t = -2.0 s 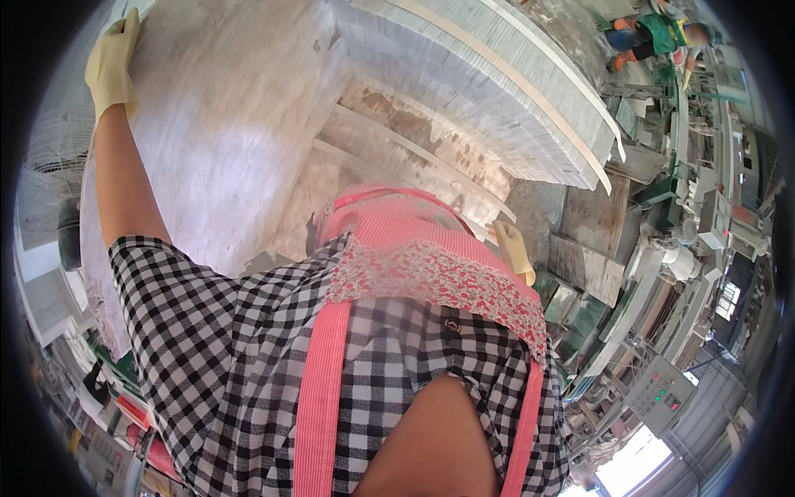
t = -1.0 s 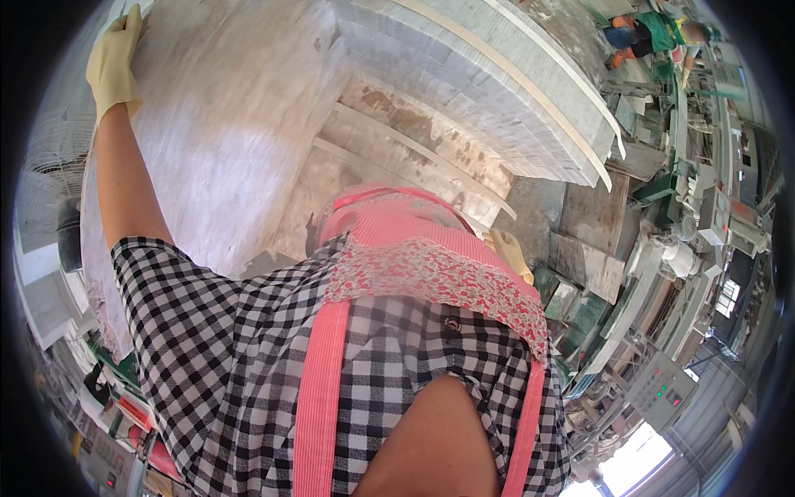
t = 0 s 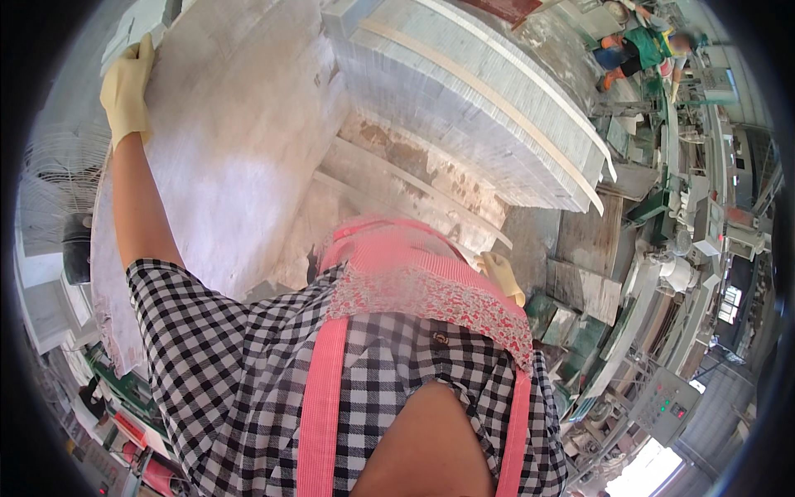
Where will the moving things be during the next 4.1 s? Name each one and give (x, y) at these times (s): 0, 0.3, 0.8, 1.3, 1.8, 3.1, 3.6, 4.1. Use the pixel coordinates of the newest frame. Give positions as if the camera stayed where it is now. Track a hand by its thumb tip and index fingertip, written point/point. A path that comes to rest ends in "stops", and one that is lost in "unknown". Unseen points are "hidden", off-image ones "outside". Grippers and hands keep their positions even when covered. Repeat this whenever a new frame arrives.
left hand: (149, 36)/(142, 47) (153, 36)/(147, 52) (153, 37)/(151, 56) (158, 36)/(155, 54) (161, 32)/(160, 54) (155, 36)/(150, 52) stops
right hand: (484, 253)/(478, 255) (483, 250)/(476, 252) (487, 242)/(480, 246) (497, 238)/(489, 250) (485, 228)/(481, 231) (475, 241)/(470, 247) stops

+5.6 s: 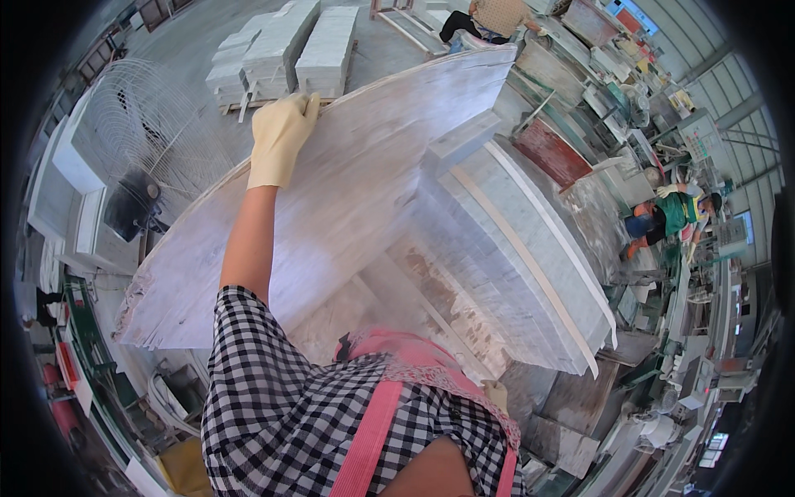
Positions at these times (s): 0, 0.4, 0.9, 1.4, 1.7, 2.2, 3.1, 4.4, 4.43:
left hand: (317, 96)/(304, 110) (316, 97)/(302, 111) (318, 98)/(307, 108) (318, 96)/(308, 111) (318, 95)/(308, 111) (319, 98)/(304, 112) (303, 91)/(285, 96) (302, 87)/(285, 89) (302, 85)/(285, 86)
right hand: (485, 381)/(481, 381) (491, 381)/(483, 386) (481, 381)/(478, 383) (481, 382)/(477, 386) (481, 380)/(476, 383) (478, 383)/(478, 383) (470, 388)/(466, 389) (445, 415)/(438, 416) (444, 417)/(437, 417)

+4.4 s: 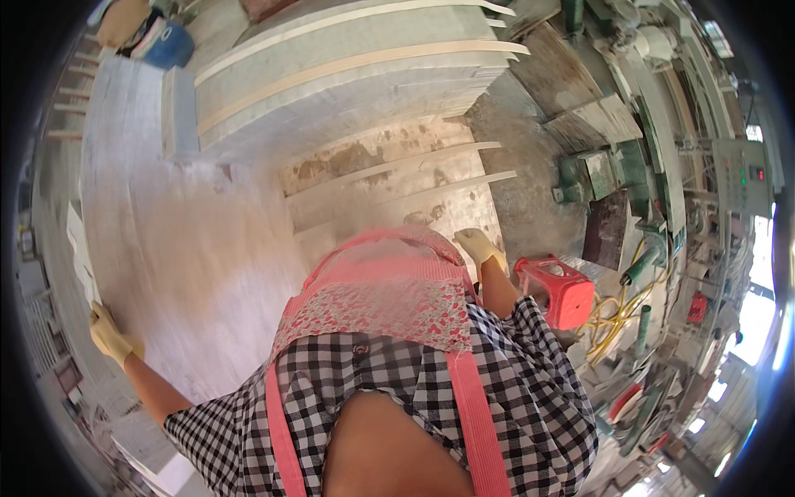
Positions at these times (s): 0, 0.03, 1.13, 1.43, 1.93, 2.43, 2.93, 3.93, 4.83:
left hand: (92, 298)/(97, 304) (91, 298)/(95, 305) (384, 178)/(378, 179) (360, 183)/(355, 182) (358, 186)/(352, 189) (376, 188)/(367, 185) (430, 156)/(422, 161) (561, 125)/(556, 125) (627, 168)/(620, 167)
right hand: (454, 233)/(454, 237) (456, 235)/(456, 238) (482, 294)/(475, 294) (497, 279)/(489, 277) (496, 278)/(486, 278) (495, 279)/(487, 279) (506, 300)/(499, 300) (567, 267)/(563, 269) (672, 239)/(671, 236)

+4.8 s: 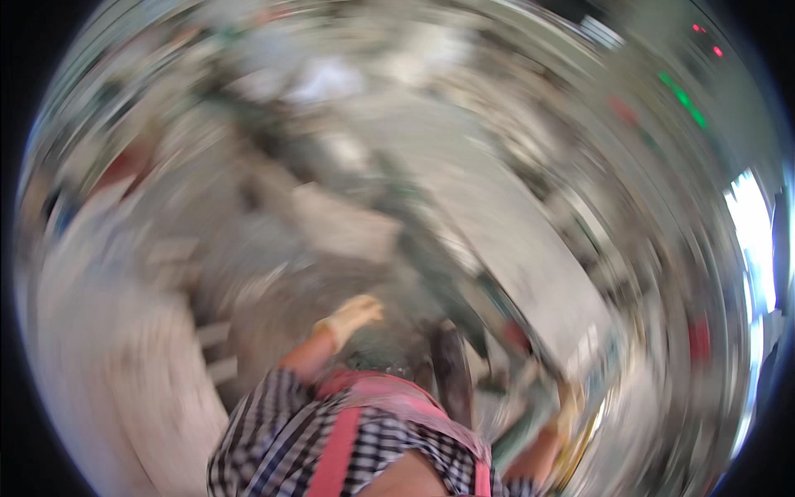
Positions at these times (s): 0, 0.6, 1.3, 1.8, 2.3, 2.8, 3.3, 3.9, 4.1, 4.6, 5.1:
stack of grey stone tiles: hidden hidden (602, 333) (607, 323) (602, 326) (595, 307) (589, 305) (589, 299) (582, 296) (588, 295) (589, 300)
left hand: (374, 308)/(374, 309) (333, 367)/(329, 372) (539, 310)/(541, 302) (569, 322)/(579, 294) (572, 296)/(569, 286) (590, 304)/(581, 309) (559, 313)/(567, 283) (567, 283)/(568, 284) (577, 287)/(571, 287) (541, 291)/(552, 257) (557, 265)/(556, 267)
right hand: (566, 382)/(566, 373) (506, 286)/(500, 283) (588, 352)/(587, 353) (585, 347)/(584, 346) (584, 346)/(584, 344) (588, 322)/(579, 327) (569, 329)/(575, 328) (571, 323)/(574, 322) (574, 319)/(584, 315) (573, 321)/(584, 314) (575, 314)/(583, 318)

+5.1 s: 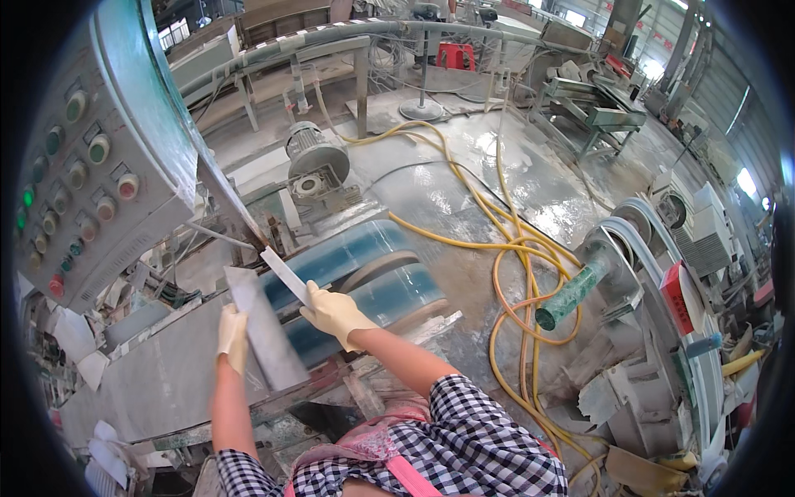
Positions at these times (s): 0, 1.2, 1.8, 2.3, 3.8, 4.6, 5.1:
stack of grey stone tiles: (292, 281) (299, 281) (299, 282) (301, 281) (312, 294) (328, 339) (334, 334)
left hand: (248, 312)/(252, 310) (230, 320)/(233, 317) (247, 330)/(225, 317) (235, 349)/(206, 327) (296, 284)/(300, 275) (255, 354)/(257, 337) (247, 381)/(257, 354)
right hand: (303, 309)/(314, 289) (310, 312)/(322, 288) (315, 312)/(326, 288) (319, 313)/(330, 288) (326, 322)/(332, 292) (388, 275)/(386, 260) (353, 302)/(353, 296)

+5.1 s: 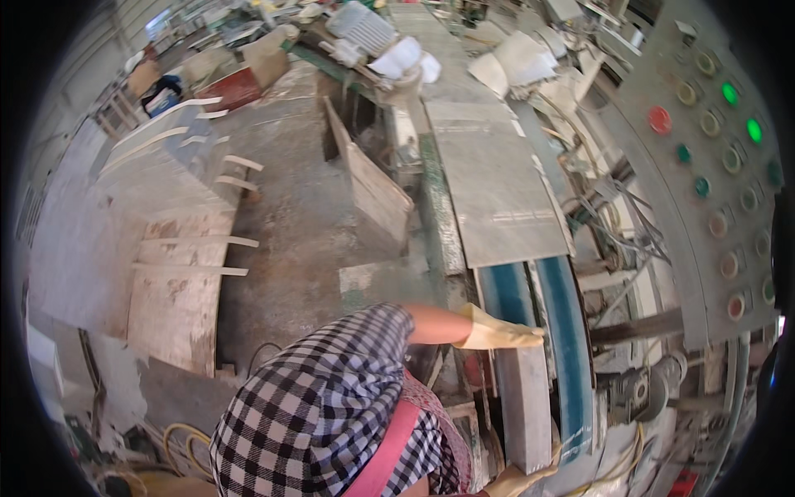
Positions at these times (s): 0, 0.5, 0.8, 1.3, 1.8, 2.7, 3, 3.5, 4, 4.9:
stack of grey stone tiles: (527, 400) (526, 403) (527, 392) (494, 379) (256, 311) (163, 233) (155, 223) (154, 227) (141, 251) (139, 255)
left hand: (518, 308)/(538, 326) (497, 361)/(529, 346) (497, 363)/(520, 344) (446, 371)/(473, 355) (216, 319)/(229, 303) (137, 254)/(144, 263) (128, 238)/(136, 244) (138, 250)/(142, 252) (139, 273)/(138, 276) (128, 274)/(134, 281)
right hand: (542, 417)/(542, 410) (515, 379)/(512, 372) (501, 361)/(496, 354) (480, 352)/(475, 346) (301, 320)/(313, 311) (187, 204)/(198, 205) (182, 192)/(193, 193) (165, 206)/(177, 201) (145, 233)/(147, 229) (138, 231)/(147, 231)

